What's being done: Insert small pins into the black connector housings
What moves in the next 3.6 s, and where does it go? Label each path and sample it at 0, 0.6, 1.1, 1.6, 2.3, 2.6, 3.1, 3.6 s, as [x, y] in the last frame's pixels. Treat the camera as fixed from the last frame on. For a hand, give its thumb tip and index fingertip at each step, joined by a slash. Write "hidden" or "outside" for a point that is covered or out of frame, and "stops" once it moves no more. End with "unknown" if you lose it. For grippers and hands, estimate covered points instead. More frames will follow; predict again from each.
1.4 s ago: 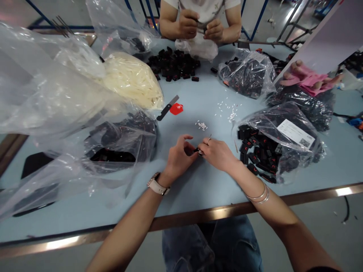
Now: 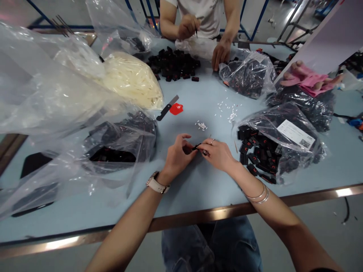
small black-handled tool: [204, 152] [225, 140] [220, 145] [215, 147] [215, 147] [214, 147] [213, 147] [209, 147]
right hand: [202, 150]/[196, 148] [214, 134]/[204, 136] [212, 138]/[205, 140] [206, 142]/[202, 143] [206, 141]/[203, 147] [206, 141]/[205, 148] [204, 143]/[204, 149] [201, 142]/[203, 148]

